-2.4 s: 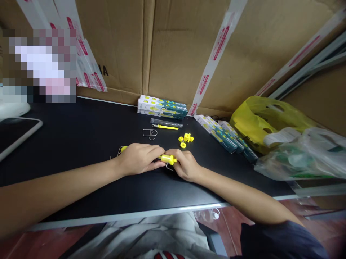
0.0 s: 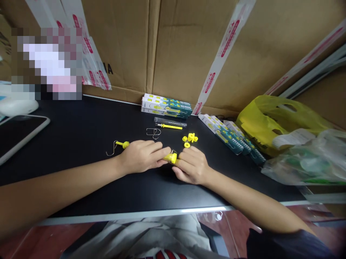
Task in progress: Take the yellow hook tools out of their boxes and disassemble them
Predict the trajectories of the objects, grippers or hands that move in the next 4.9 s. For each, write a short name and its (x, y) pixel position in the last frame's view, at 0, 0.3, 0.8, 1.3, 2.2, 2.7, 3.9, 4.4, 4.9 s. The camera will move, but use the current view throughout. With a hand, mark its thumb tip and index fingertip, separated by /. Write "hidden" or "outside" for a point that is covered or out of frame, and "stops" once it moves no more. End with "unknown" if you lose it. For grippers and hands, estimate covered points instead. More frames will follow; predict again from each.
yellow cylindrical end cap: (171, 158) (171, 161) (170, 155) (168, 144) (168, 146) (170, 159) (169, 143) (169, 145) (169, 148)
bent metal wire handle: (174, 152) (174, 155) (173, 161) hidden hidden (175, 167) (171, 151) (170, 152) (169, 154)
yellow rod with spring and hook: (122, 145) (123, 144) (119, 145) (115, 146) (115, 145) (122, 140) (112, 144) stops
left hand: (166, 159)/(168, 151) (167, 161)/(165, 154) (167, 158)/(163, 152) (165, 146)/(163, 139) (164, 149)/(164, 143) (168, 161)/(161, 154) (165, 147)/(162, 140) (164, 148)/(164, 141) (164, 151)/(166, 143)
right hand: (173, 167)/(177, 167) (179, 155)/(173, 150) (174, 151)/(171, 147) (167, 152)/(169, 151) (170, 155)/(172, 156) (175, 155)/(169, 155) (165, 155)/(169, 155) (169, 154)/(172, 156) (170, 157)/(173, 158)

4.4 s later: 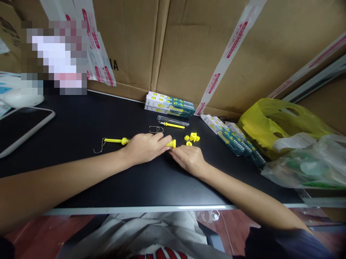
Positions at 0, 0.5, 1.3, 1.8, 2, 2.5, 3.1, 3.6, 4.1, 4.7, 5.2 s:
yellow cylindrical end cap: (172, 144) (172, 146) (175, 157) (174, 161) (174, 159) (174, 157) (172, 144) (173, 147) (173, 153) (174, 155) (173, 157)
bent metal wire handle: (173, 151) (172, 152) (177, 152) (176, 156) (177, 154) (177, 152) (174, 152) (171, 153) (173, 158) (176, 161) (176, 163)
yellow rod with spring and hook: (115, 141) (117, 141) (122, 136) (120, 138) (120, 138) (119, 138) (113, 139) (113, 139) (116, 138) stops
left hand: (167, 146)/(167, 140) (166, 149)/(169, 141) (171, 158)/(168, 150) (171, 163)/(166, 155) (171, 162)/(166, 153) (171, 159)/(166, 152) (168, 147)/(167, 139) (169, 149)/(168, 141) (170, 154)/(166, 147) (172, 155)/(165, 150) (171, 157)/(163, 152)
right hand: (171, 152)/(174, 155) (172, 155)/(175, 157) (180, 150)/(176, 150) (178, 153)/(175, 153) (180, 153)/(175, 152) (179, 151)/(175, 151) (168, 156)/(170, 152) (172, 154)/(175, 157) (179, 152)/(174, 147) (178, 151)/(171, 150) (179, 154)/(170, 152)

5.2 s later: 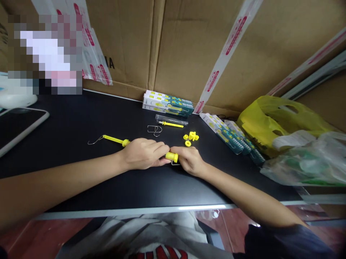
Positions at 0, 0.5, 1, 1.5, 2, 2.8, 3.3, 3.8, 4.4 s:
yellow cylindrical end cap: (172, 157) (171, 156) (172, 159) (172, 159) (172, 157) (172, 151) (173, 150) (176, 148) (184, 143)
bent metal wire handle: (175, 163) (174, 163) (172, 149) (166, 143) (149, 131) stops
left hand: (170, 157)/(162, 152) (169, 158)/(160, 153) (170, 159)/(162, 154) (169, 160)/(161, 155) (169, 159)/(161, 154) (167, 153)/(167, 146) (168, 153)/(166, 146) (167, 151)/(164, 146) (167, 151)/(163, 145)
right hand: (178, 154)/(169, 152) (177, 154)/(167, 153) (175, 145)/(171, 141) (167, 137)/(166, 136) (148, 126)/(146, 125) (173, 160)/(175, 145) (174, 155)/(176, 148) (177, 153)/(179, 147) (187, 139)/(187, 140)

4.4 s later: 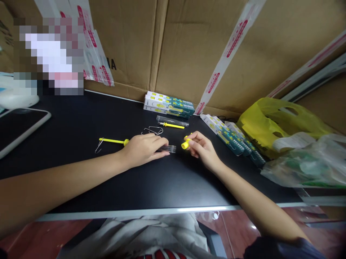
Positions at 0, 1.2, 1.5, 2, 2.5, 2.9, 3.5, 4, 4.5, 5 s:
yellow cylindrical end cap: (185, 145) (179, 146) (178, 147) (175, 149) (176, 147) (175, 150) (175, 150) (175, 149) (176, 149) (200, 133)
left hand: (168, 152)/(164, 146) (172, 182)/(165, 174) (173, 182)/(165, 173) (172, 183)/(164, 173) (173, 182)/(164, 173) (173, 184)/(164, 172) (174, 181)/(163, 171) (171, 152)/(167, 150) (169, 151)/(167, 151) (166, 150)/(164, 151)
right hand: (188, 140)/(188, 141) (181, 145)/(181, 143) (180, 145)/(180, 144) (177, 147)/(178, 145) (179, 143)/(181, 146) (177, 144)/(181, 150) (176, 144)/(181, 148) (178, 144)/(181, 147) (178, 145)/(181, 146) (199, 133)/(202, 130)

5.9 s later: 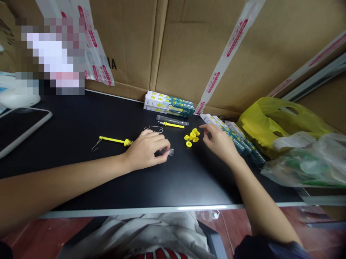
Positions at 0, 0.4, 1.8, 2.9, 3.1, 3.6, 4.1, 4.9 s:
clear plastic scale tube: (154, 147) (154, 148) (154, 147) (162, 149) (167, 146) (173, 143) (173, 143) (181, 138)
yellow rod with spring and hook: (114, 140) (113, 140) (113, 139) (120, 136) (122, 137) (122, 135) (134, 138) (152, 141)
left hand: (167, 151)/(165, 151) (167, 151)/(165, 152) (171, 153)/(169, 149) (162, 152)/(162, 148) (162, 148)/(160, 142) (163, 146)/(157, 143) (161, 147)/(158, 141) (163, 145)/(162, 142)
right hand: (206, 135)/(201, 127) (197, 131)/(191, 126) (191, 143)/(190, 141) (171, 157)/(172, 151) (178, 152)/(179, 147) (183, 148)/(184, 143) (186, 147)/(187, 143) (194, 137)/(197, 136)

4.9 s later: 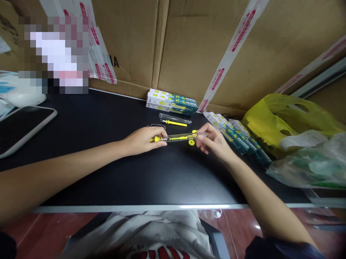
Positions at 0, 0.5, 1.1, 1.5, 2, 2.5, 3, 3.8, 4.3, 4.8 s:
clear plastic scale tube: (184, 137) (185, 136) (185, 139) (186, 136) (205, 128) (201, 113) (177, 111) (173, 112) stops
yellow rod with spring and hook: (155, 140) (158, 137) (159, 141) (157, 139) (156, 137) (157, 136) (158, 136) (161, 137) (162, 139) (167, 145)
left hand: (166, 144)/(164, 140) (158, 140)/(166, 139) (158, 143)/(167, 142) (160, 142)/(170, 136) (164, 139)/(166, 138) (164, 138)/(165, 137) (164, 139)/(165, 138) (164, 140)/(168, 138) (165, 141)/(167, 140) (167, 147)/(166, 148)
right hand: (198, 136)/(200, 134) (198, 136)/(202, 134) (197, 139)/(204, 137) (204, 135)/(211, 133) (225, 121)/(229, 122) (214, 114)/(219, 114) (187, 114)/(191, 111) (182, 128)/(178, 127) (177, 140)/(177, 142) (177, 143)/(177, 143)

